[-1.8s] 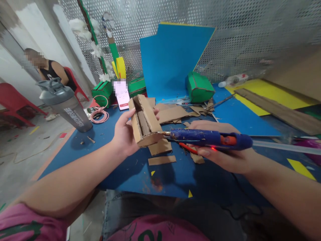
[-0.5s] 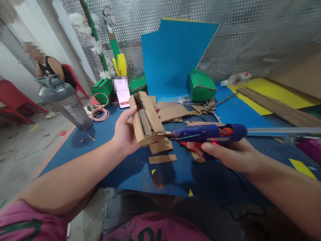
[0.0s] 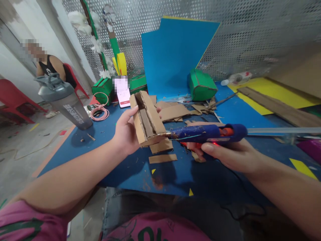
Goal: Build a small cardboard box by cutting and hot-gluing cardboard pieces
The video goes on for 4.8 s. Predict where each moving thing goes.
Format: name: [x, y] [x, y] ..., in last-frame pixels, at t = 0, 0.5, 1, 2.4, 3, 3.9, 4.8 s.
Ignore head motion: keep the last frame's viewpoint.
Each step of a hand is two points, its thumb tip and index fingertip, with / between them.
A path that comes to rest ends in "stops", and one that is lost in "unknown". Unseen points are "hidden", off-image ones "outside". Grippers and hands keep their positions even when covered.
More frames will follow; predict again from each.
small brown cardboard box: [147, 119] [146, 118] [146, 119] [144, 119] [145, 120] [146, 119] [152, 111]
blue hot glue gun: [207, 133] [207, 132] [211, 139] [213, 147] [208, 149] [214, 143] [223, 125]
left hand: [138, 105]/[153, 103] [136, 104]/[150, 101] [137, 104]/[151, 102] [136, 104]/[150, 104] [138, 104]/[152, 107] [139, 104]/[152, 106] [155, 128]/[152, 96]
right hand: [199, 144]/[191, 142] [199, 141]/[188, 135] [190, 150]/[196, 152] [189, 147]/[191, 146] [186, 153]/[186, 149] [189, 145]/[194, 145] [194, 131]/[195, 133]

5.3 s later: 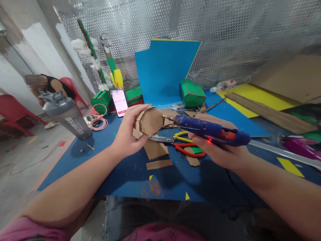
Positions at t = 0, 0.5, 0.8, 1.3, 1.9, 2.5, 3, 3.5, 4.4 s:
blue hot glue gun: [210, 129] [212, 129] [214, 129] [212, 126] [212, 133] [213, 133] [211, 133] [210, 133] [216, 127]
right hand: [188, 135]/[195, 143] [188, 135]/[201, 145] [191, 133]/[195, 142] [188, 132]/[198, 138] [187, 137]/[204, 145] [188, 137]/[204, 145] [188, 138]/[205, 147] [186, 138]/[202, 146] [191, 135]/[196, 139]

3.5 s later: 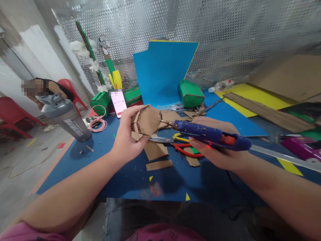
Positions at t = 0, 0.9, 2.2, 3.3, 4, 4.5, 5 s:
small brown cardboard box: [147, 121] [151, 125] [152, 125] [153, 125] [153, 126] [152, 127] [150, 126]
blue hot glue gun: [209, 134] [215, 127] [214, 128] [217, 130] stops
left hand: [154, 132]/[145, 108] [154, 134]/[149, 110] [158, 142]/[151, 112] [159, 144]/[151, 113] [159, 144]/[153, 114] [158, 143]/[152, 113] [156, 140]/[149, 112]
right hand: [186, 138]/[202, 146] [190, 136]/[195, 139] [196, 138]/[190, 140] [190, 135]/[193, 142] [189, 138]/[191, 144] [189, 138]/[193, 144] [190, 137]/[194, 144]

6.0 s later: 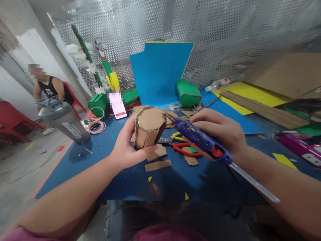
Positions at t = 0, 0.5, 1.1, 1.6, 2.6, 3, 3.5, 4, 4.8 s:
small brown cardboard box: [149, 127] [148, 125] [150, 124] [144, 124] [144, 129] [141, 129] [148, 139] [145, 145] [140, 145]
blue hot glue gun: [202, 140] [216, 129] [206, 128] [197, 128] [203, 130] [204, 130] [202, 131] [194, 129] [195, 128]
left hand: [157, 148]/[149, 112] [158, 144]/[144, 112] [159, 143]/[148, 113] [157, 144]/[144, 113] [152, 136]/[145, 113] [152, 137]/[143, 114] [139, 121]/[147, 121] [140, 119]/[151, 125] [134, 117]/[149, 123]
right hand: [184, 137]/[187, 135] [188, 129]/[194, 133] [183, 139]/[180, 141] [176, 139]/[174, 139] [182, 143]/[179, 140] [182, 143]/[179, 140] [178, 139]/[178, 141] [174, 138]/[179, 141] [175, 136]/[181, 140]

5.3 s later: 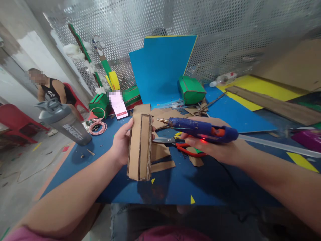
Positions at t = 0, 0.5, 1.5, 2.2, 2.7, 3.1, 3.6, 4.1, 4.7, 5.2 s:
small brown cardboard box: [140, 147] [139, 141] [146, 139] [146, 139] [141, 139] [143, 139] [142, 138] [139, 133] [144, 130] [143, 131]
blue hot glue gun: [201, 128] [201, 130] [194, 131] [193, 128] [194, 128] [195, 130] [193, 127] [195, 127] stops
left hand: [135, 116]/[151, 124] [134, 116]/[149, 122] [139, 120]/[147, 122] [140, 121]/[150, 124] [137, 118]/[150, 121] [138, 121]/[149, 126] [142, 119]/[143, 115] [137, 116]/[135, 112] [136, 116]/[142, 118] [133, 116]/[145, 118]

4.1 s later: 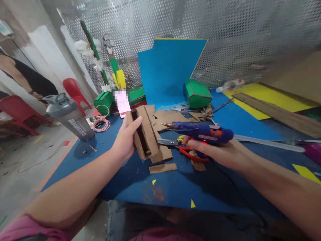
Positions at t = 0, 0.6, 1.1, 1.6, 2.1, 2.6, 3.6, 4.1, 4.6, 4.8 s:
small brown cardboard box: [143, 133] [148, 130] [147, 131] [149, 130] [143, 123] [145, 123] [156, 124] [164, 127] [162, 131] [152, 118]
blue hot glue gun: [202, 131] [202, 131] [203, 132] [203, 131] [198, 121] [243, 115] [249, 128] stops
left hand: [143, 116]/[141, 111] [141, 116]/[147, 118] [138, 116]/[149, 118] [141, 117]/[145, 117] [139, 113]/[139, 113] [141, 115]/[141, 113] [154, 124]/[151, 115] [161, 140]/[156, 112] [159, 141]/[160, 119] [156, 133]/[148, 112]
right hand: [181, 141]/[183, 143] [181, 140]/[183, 142] [182, 141]/[184, 143] [182, 138]/[184, 141] [183, 126]/[185, 126] [230, 123]/[240, 120] [165, 137]/[168, 112] [174, 136]/[181, 106] [169, 151]/[174, 112] [183, 147]/[188, 141]

